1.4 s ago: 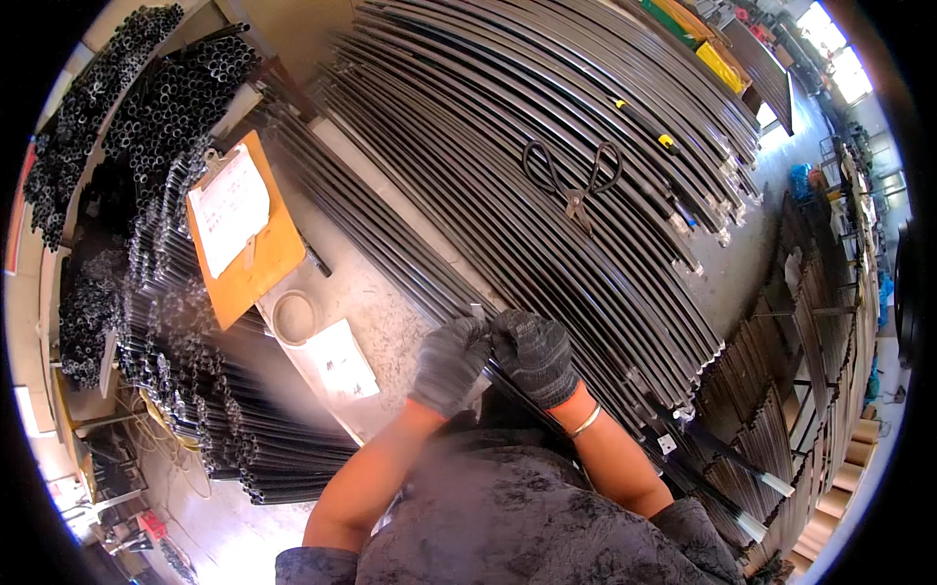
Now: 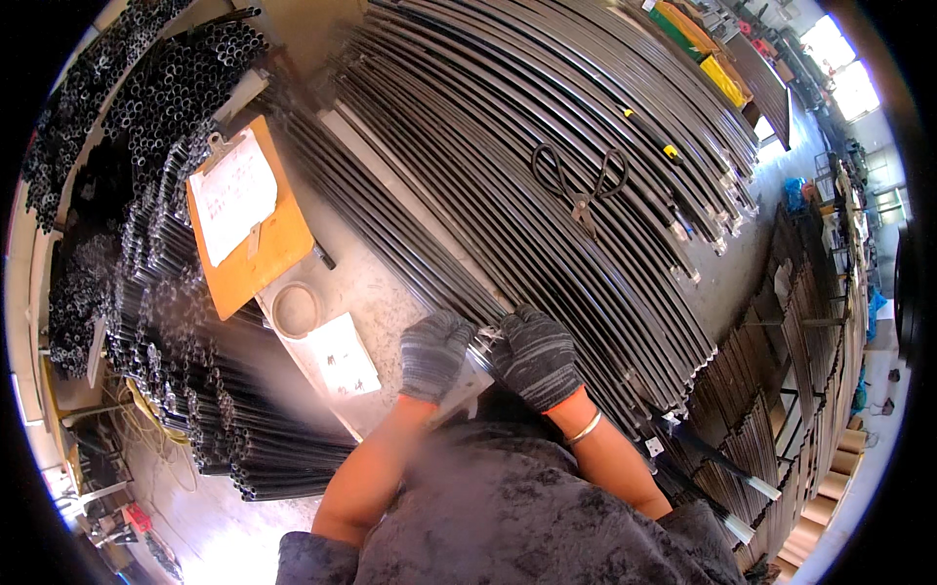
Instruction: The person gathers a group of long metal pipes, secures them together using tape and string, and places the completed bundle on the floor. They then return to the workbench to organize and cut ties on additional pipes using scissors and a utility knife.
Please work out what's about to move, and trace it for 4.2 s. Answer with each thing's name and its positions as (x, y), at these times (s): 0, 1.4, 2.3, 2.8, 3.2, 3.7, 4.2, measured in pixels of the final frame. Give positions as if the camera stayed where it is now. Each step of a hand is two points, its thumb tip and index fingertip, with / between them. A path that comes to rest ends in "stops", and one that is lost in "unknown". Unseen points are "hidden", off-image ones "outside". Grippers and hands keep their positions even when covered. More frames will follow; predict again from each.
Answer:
bundle of long black metal pipes: (447, 304) (445, 251) outside (382, 554) (368, 562) (368, 541) (392, 533)
left hand: (468, 330)/(466, 330) (477, 315)/(478, 271) outside (389, 542)/(369, 532) (395, 568)/(344, 575) (375, 550)/(338, 554) (396, 546)/(369, 543)
right hand: (502, 345)/(509, 327) (494, 368)/(515, 300) outside/(378, 565) outside (385, 565)/(371, 564) (406, 561)/(373, 541) (432, 547)/(394, 527)

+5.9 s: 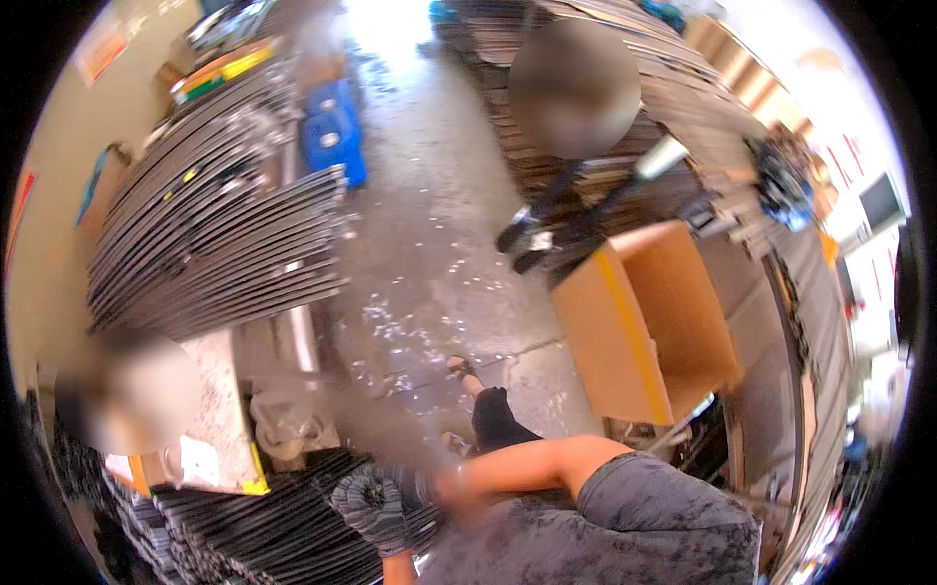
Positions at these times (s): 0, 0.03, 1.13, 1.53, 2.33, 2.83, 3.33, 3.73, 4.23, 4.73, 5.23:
bundle of long black metal pipes: (384, 505) (387, 499) (669, 368) (651, 365) hidden hidden hidden outside stops
left hand: (389, 483)/(373, 483) (398, 478)/(382, 477) (655, 402)/(653, 373) (540, 421)/(527, 410) (339, 472)/(327, 461) (215, 482)/(209, 487) (200, 484)/(201, 488) (201, 494)/(205, 495) (216, 496)/(215, 494) (218, 454)/(215, 470) (211, 477)/(202, 489)
right hand: (371, 513)/(351, 502) (377, 508)/(358, 497) (685, 373)/(692, 363) (691, 362)/(705, 352) (521, 380)/(519, 368) (305, 390)/(288, 375) (158, 401)/(154, 405) (152, 443)/(133, 442) (152, 418)/(158, 420) (207, 417)/(208, 416) (213, 397)/(215, 398)

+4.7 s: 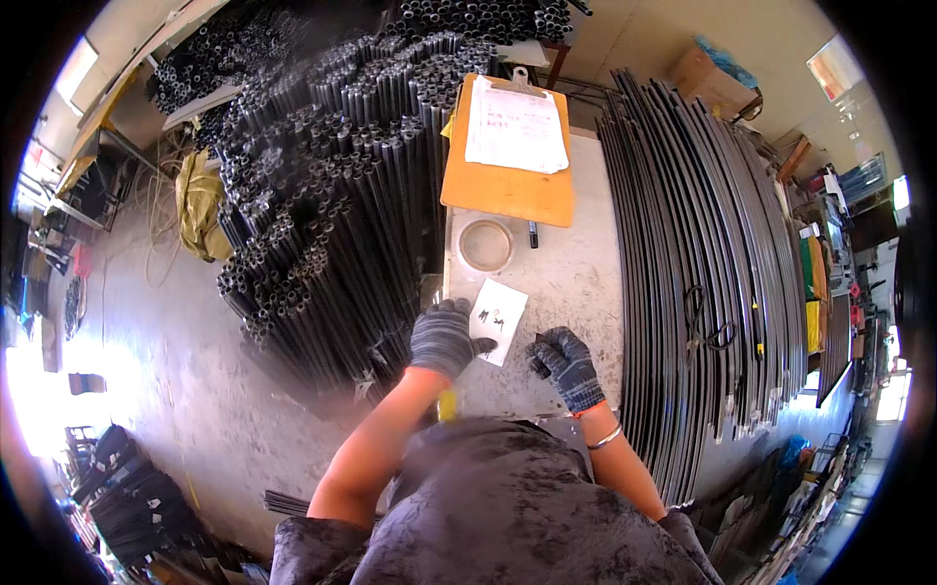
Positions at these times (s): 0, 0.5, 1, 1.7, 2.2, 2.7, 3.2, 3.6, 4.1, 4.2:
white handwritten paper label: (495, 322) (489, 356) stops
clear plastic tie strip: hidden hidden hidden (425, 206) (371, 230) (362, 260) (370, 328) (446, 338) (419, 281) (409, 280)
left hand: (487, 336)/(463, 311) (455, 304)/(437, 277) (488, 345)/(477, 331) (379, 109)/(402, 120) (298, 236)/(290, 245) (128, 291)/(135, 292) (251, 394)/(243, 379) (440, 330)/(445, 323) (396, 291)/(402, 306) (387, 288)/(394, 305)
right hand: (538, 346)/(538, 347) (559, 367)/(557, 367) (515, 305)/(499, 307) (482, 224)/(468, 190) (452, 242)/(448, 239) (483, 238)/(477, 240) (464, 295)/(460, 291) (466, 335)/(461, 328) (540, 293)/(533, 287) (538, 306)/(529, 302)

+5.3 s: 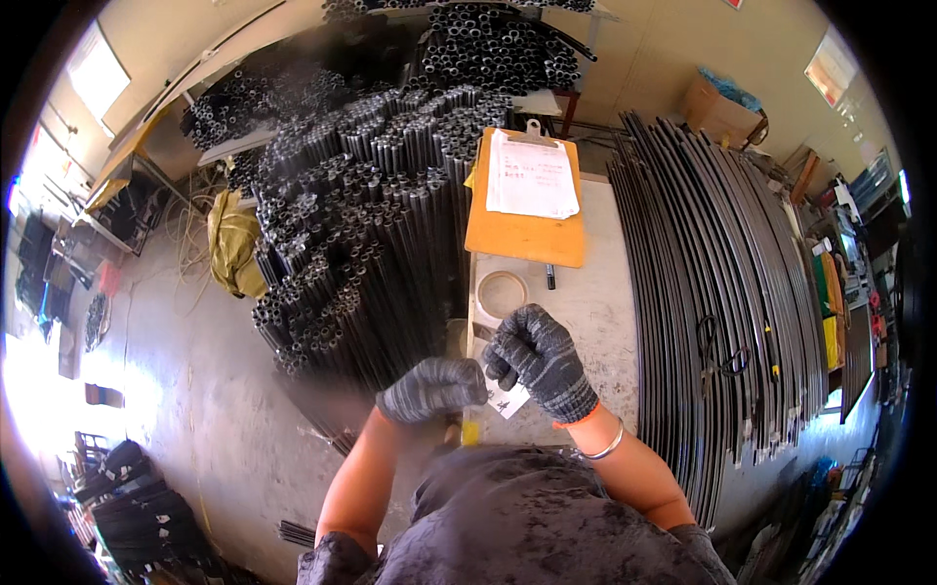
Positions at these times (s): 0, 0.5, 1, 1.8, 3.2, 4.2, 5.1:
white handwritten paper label: (507, 398) (507, 398) (507, 398) (507, 398) (519, 391) (542, 413) (550, 413)
clear plastic tie strip: (485, 336) (452, 333) (421, 330) (634, 381) (662, 395) (672, 397) (673, 396)
left hand: (477, 398)/(479, 398) (462, 361)/(468, 363) (420, 355)/(423, 345) (445, 430)/(448, 421) (518, 381)/(520, 352) (550, 372)/(548, 366) (549, 394)/(552, 382)
right hand: (502, 340)/(509, 341) (616, 249)/(614, 253) (515, 295)/(518, 275) (723, 326)/(719, 333) (587, 415)/(590, 409) (557, 398)/(557, 387) (562, 400)/(564, 393)

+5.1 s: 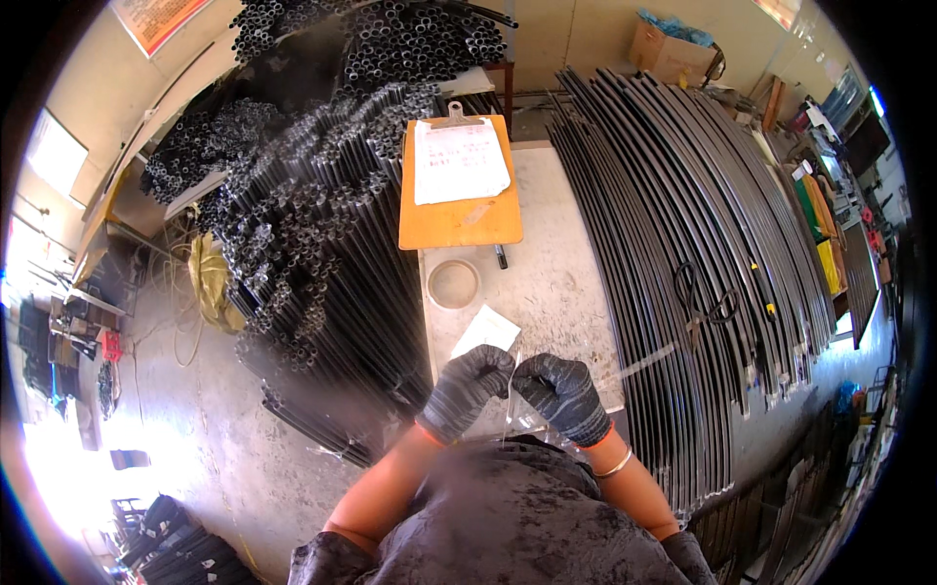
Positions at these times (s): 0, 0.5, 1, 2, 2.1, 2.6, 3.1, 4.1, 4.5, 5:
white handwritten paper label: (511, 398) (521, 411) (511, 389) (520, 391) (524, 388) (527, 373) (515, 383) (513, 363) (515, 372) (513, 329)
clear plastic tie strip: (644, 361) (645, 361) (649, 363) (647, 363) (643, 370) (396, 350) hidden hidden hidden hidden
left hand: (509, 378)/(509, 366) (508, 387)/(509, 372) (499, 390)/(511, 379) (443, 362)/(441, 360) (409, 357)/(405, 355) (305, 344)/(294, 340) (524, 407)/(522, 357) (500, 386)/(492, 376) (506, 386)/(494, 379) (502, 359)/(512, 360)
right hand: (521, 383)/(522, 376) (519, 383)/(521, 377) (516, 393)/(512, 369) (528, 387)/(525, 374) (536, 384)/(534, 369) (555, 369)/(556, 358) (519, 392)/(519, 374) (519, 388)/(517, 376) (518, 384)/(521, 370) (516, 394)/(516, 386)

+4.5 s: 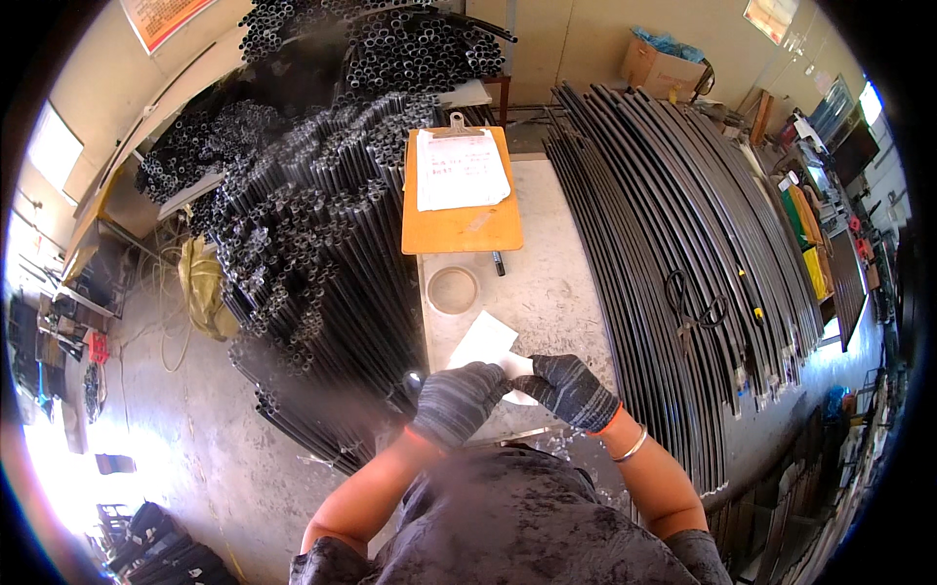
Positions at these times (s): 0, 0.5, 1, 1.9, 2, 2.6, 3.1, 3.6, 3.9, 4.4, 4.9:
white handwritten paper label: (515, 374) (512, 333) (526, 371) (518, 347) (521, 348) (544, 344) (543, 339) (523, 312) (527, 313) (489, 278) (528, 295)
left hand: (507, 388)/(494, 382) (503, 361)/(512, 362) (504, 384)/(505, 386) (504, 376)/(498, 361) (505, 377)/(502, 365) (530, 397)/(535, 390) (525, 370)/(526, 366) (501, 356)/(502, 356) (502, 353)/(502, 352) (470, 320)/(475, 319) (532, 352)/(531, 342)
right hand: (518, 386)/(520, 372) (515, 397)/(514, 390) (605, 297)/(607, 275) (507, 388)/(512, 366) (509, 386)/(514, 368) (547, 386)/(546, 375) (533, 381)/(543, 369) (518, 377)/(530, 364) (526, 378)/(535, 366) (537, 408)/(539, 390) (528, 361)/(531, 331)

